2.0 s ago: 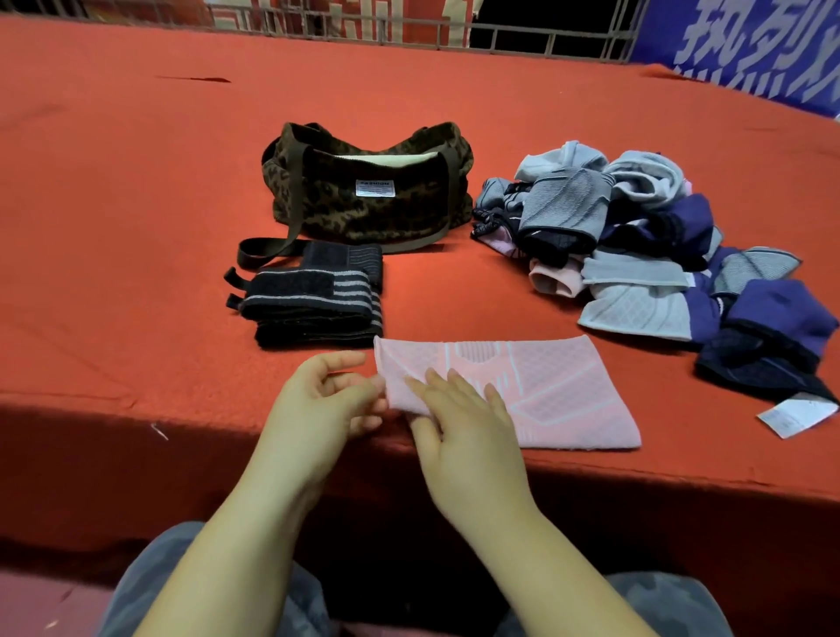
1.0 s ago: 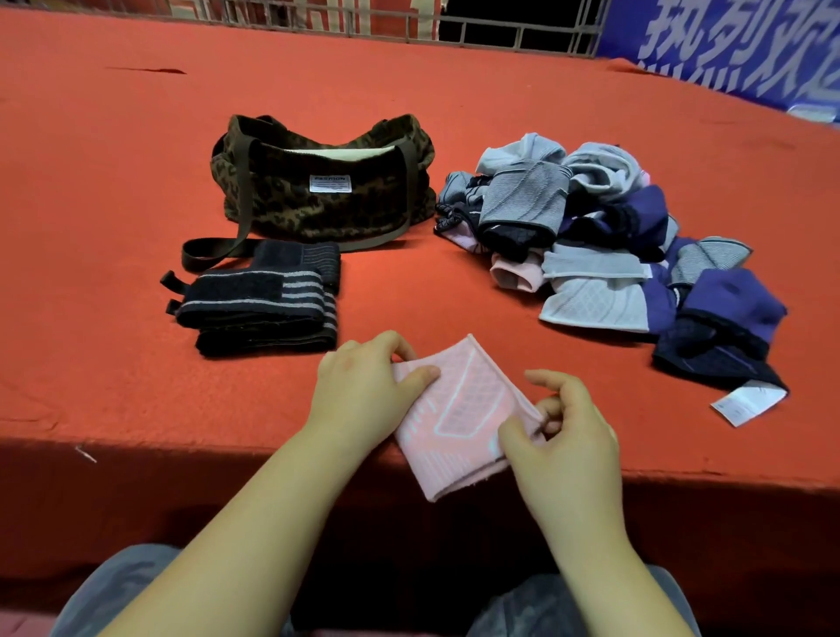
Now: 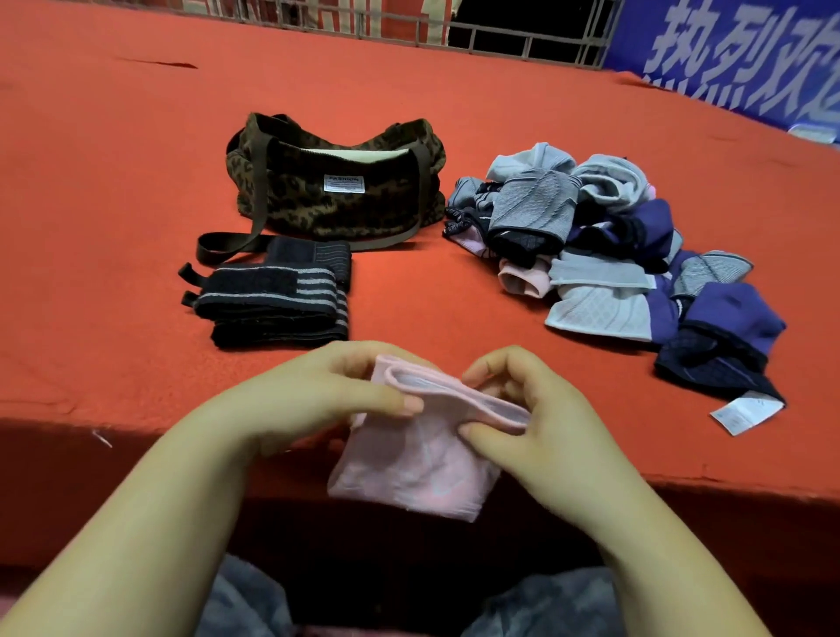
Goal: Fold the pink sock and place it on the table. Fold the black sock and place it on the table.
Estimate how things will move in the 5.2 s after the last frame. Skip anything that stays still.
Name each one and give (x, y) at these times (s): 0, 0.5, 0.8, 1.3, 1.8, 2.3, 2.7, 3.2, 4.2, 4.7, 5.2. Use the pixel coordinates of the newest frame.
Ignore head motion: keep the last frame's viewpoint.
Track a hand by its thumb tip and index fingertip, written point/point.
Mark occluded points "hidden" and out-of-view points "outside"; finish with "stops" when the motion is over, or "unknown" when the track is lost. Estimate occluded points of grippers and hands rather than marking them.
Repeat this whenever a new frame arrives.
pink sock: (423, 443) (452, 374) (433, 328) (433, 264) (415, 257) (399, 257) (384, 265) stops
black sock with white lines and grey lining: (533, 215) (533, 215) (533, 215) (533, 215) (533, 215) (533, 215) (533, 215) (526, 202) (467, 294) (463, 263) (464, 242)
left hand: (417, 426)/(443, 385) (430, 324)/(454, 315) (394, 295)/(408, 286) (407, 285)/(401, 240) (394, 287)/(382, 267) (413, 276)/(395, 247) (484, 243)/(486, 243) (507, 221)/(501, 218) (475, 261)/(473, 251) (432, 218)/(437, 215) (389, 207)/(388, 206)
right hand: (463, 432)/(462, 395) (460, 377)/(474, 350) (449, 373)/(452, 341) (456, 279)/(448, 252) (405, 271)/(418, 243) (418, 286)/(417, 259) (537, 240)/(546, 221) (549, 229)/(557, 209) (476, 267)/(479, 268) (509, 240)/(510, 255) (550, 225)/(546, 243)

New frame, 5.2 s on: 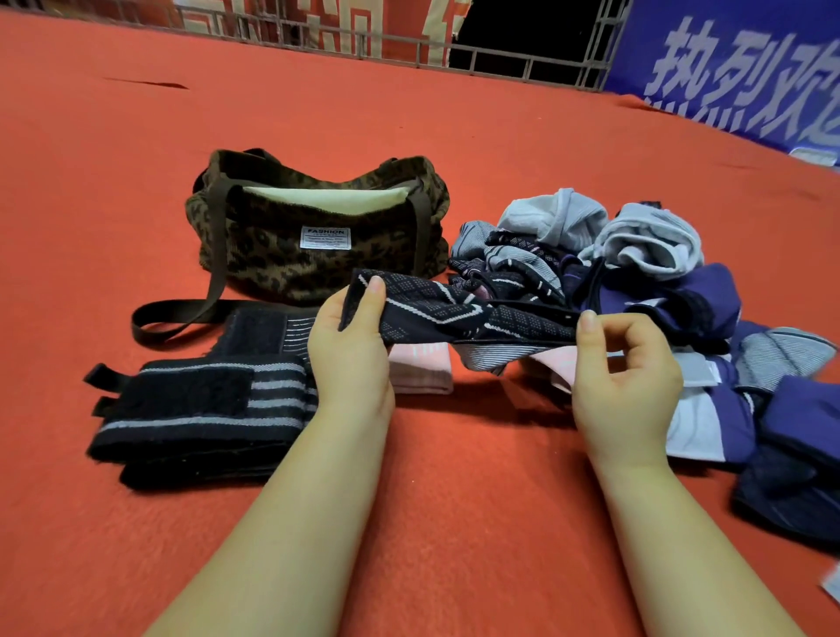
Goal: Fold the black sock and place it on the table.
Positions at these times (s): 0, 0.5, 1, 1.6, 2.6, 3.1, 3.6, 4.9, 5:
black sock with white lines and grey lining: (475, 324) (508, 371) (459, 348) (484, 374) (495, 373) (476, 398) (477, 444) outside outside
left hand: (379, 280)/(377, 278) (456, 329)/(448, 269) (492, 324)/(479, 339) (515, 378)/(517, 361) (504, 337)/(501, 332) (480, 350)/(512, 361) (493, 349)/(507, 365) outside/(459, 577) outside/(422, 564)
right hand: (595, 315)/(585, 333) (568, 320)/(564, 341) (531, 332)/(534, 331) (524, 336)/(515, 339) (586, 310)/(578, 304) (547, 331)/(555, 295) (499, 356)/(499, 336) outside/(475, 572) outside

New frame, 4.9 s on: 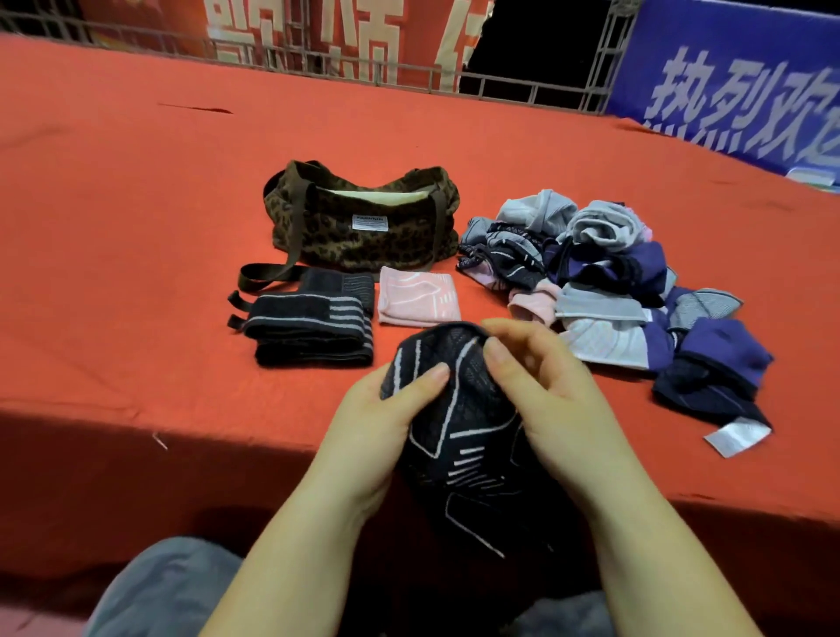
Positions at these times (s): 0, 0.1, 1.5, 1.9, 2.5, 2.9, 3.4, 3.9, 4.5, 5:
black sock with white lines and grey lining: (466, 440) (452, 427) (473, 448) (495, 443) (500, 403) (499, 413) (498, 406) (495, 394) (440, 388) (437, 386)
left hand: (450, 375)/(463, 357) (435, 376)/(444, 354) (416, 364)/(405, 357) (440, 377)/(439, 367) (393, 357)/(396, 317) (462, 396)/(453, 354) (536, 444)/(532, 437) (526, 431)/(532, 426) (379, 369)/(377, 420) (399, 390)/(421, 344)
right hand: (471, 346)/(470, 339) (453, 398)/(457, 389) (497, 398)/(494, 391) (492, 371)/(495, 381) (564, 351)/(587, 322) (487, 404)/(490, 368) (567, 439)/(601, 448) (554, 392)/(576, 402) (396, 417)/(385, 388) (436, 391)/(446, 362)

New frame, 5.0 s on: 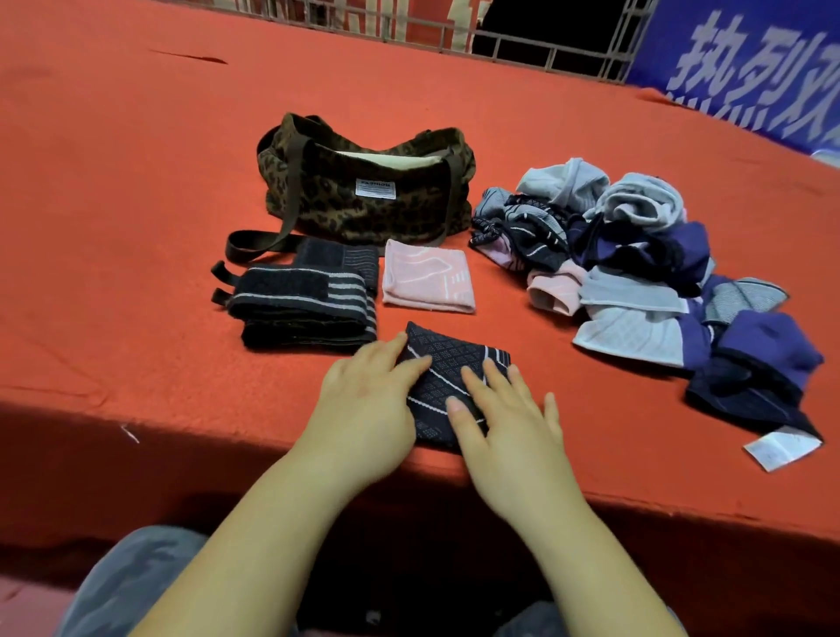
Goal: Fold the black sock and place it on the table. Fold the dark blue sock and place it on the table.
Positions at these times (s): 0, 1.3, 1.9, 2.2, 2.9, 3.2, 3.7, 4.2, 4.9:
black sock with white lines and grey lining: (449, 381) (429, 348) (444, 349) (424, 344) stops
dark blue sock with purple lining: (755, 369) (755, 369) (755, 369) (755, 369) (759, 369) (727, 392) (534, 431) (543, 472) (519, 474)
left hand: (406, 384)/(432, 331) (384, 377)/(384, 342) (422, 347)/(416, 299) (568, 375)/(590, 346) (703, 368)/(693, 365) (673, 398)/(676, 412) (507, 390)/(489, 400) (514, 390)/(484, 415) (386, 376)/(375, 391)
right hand: (449, 388)/(460, 352) (449, 362)/(449, 328) (449, 383)/(456, 330) (621, 373)/(621, 346) (755, 387)/(767, 394) (738, 405)/(753, 412) (545, 418)/(554, 399) (602, 423)/(586, 425) (755, 424)/(704, 452)

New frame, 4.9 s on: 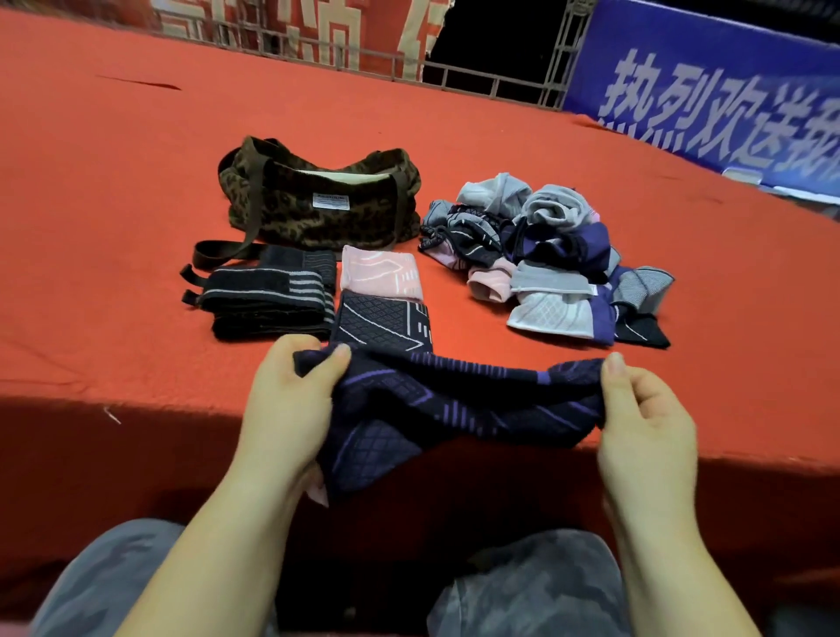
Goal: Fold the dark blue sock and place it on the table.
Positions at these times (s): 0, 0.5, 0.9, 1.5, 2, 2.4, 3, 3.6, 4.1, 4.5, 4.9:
dark blue sock with purple lining: (446, 405) (487, 419) (454, 449) (433, 439) (435, 397) (535, 365) (518, 377) (524, 372) (545, 366) (562, 359) (571, 388)
left hand: (340, 342)/(331, 352) (496, 448)/(482, 412) (433, 377)/(454, 366) (432, 392)/(435, 366) (374, 352)/(379, 322) (444, 362)/(440, 332) (484, 367)/(479, 336) (414, 367)/(409, 353) (438, 335)/(447, 317) (528, 309)/(526, 309) (581, 350)/(575, 343)
right hand: (612, 353)/(582, 379) (479, 359)/(484, 385) (488, 369)/(488, 363) (459, 401)/(456, 397) (505, 405)/(524, 411) (573, 342)/(591, 334) (497, 383)/(504, 345) (482, 396)/(486, 346) (475, 349)/(460, 342) (548, 355)/(550, 347) (604, 381)/(630, 368)

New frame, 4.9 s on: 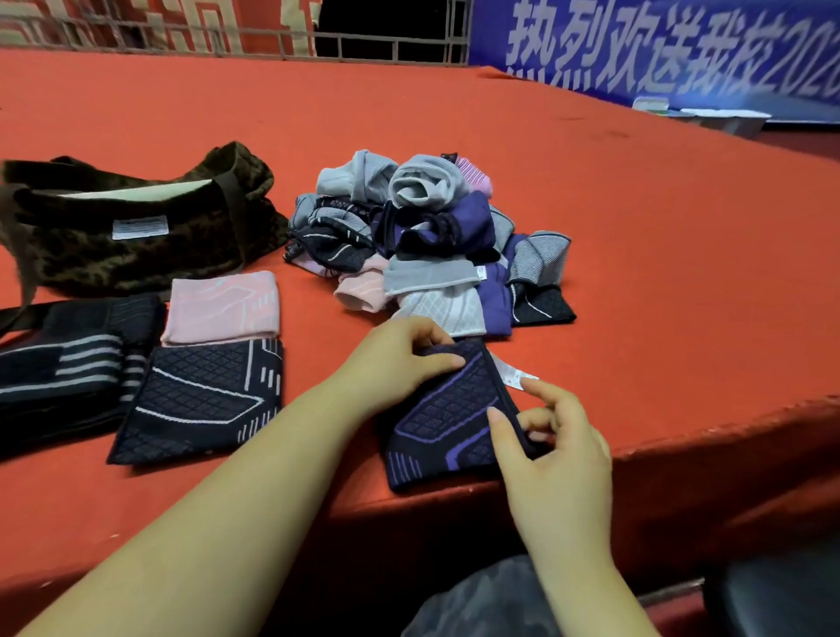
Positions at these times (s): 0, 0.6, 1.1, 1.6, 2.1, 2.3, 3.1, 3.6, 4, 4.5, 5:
dark blue sock with purple lining: (449, 420) (458, 420) (428, 445) (347, 416) (260, 376) (232, 375) (211, 300) (221, 296) (220, 301) (212, 306) (256, 313)
left hand: (464, 360)/(456, 353) (463, 356)/(432, 346) (442, 387)/(400, 397) (332, 422)/(359, 389) (231, 360)/(255, 338) (215, 373)/(219, 338) (157, 267)/(173, 309) (180, 267)/(160, 273) unknown
right hand: (482, 406)/(512, 381) (499, 410)/(514, 393) (469, 423)/(493, 431) (378, 357)/(390, 319) (377, 340)/(290, 347) (274, 375)/(264, 360) (252, 262)/(263, 268) (246, 268)/(274, 266) (240, 275)/(267, 259) (229, 309)/(231, 276) (274, 259)/(286, 228)

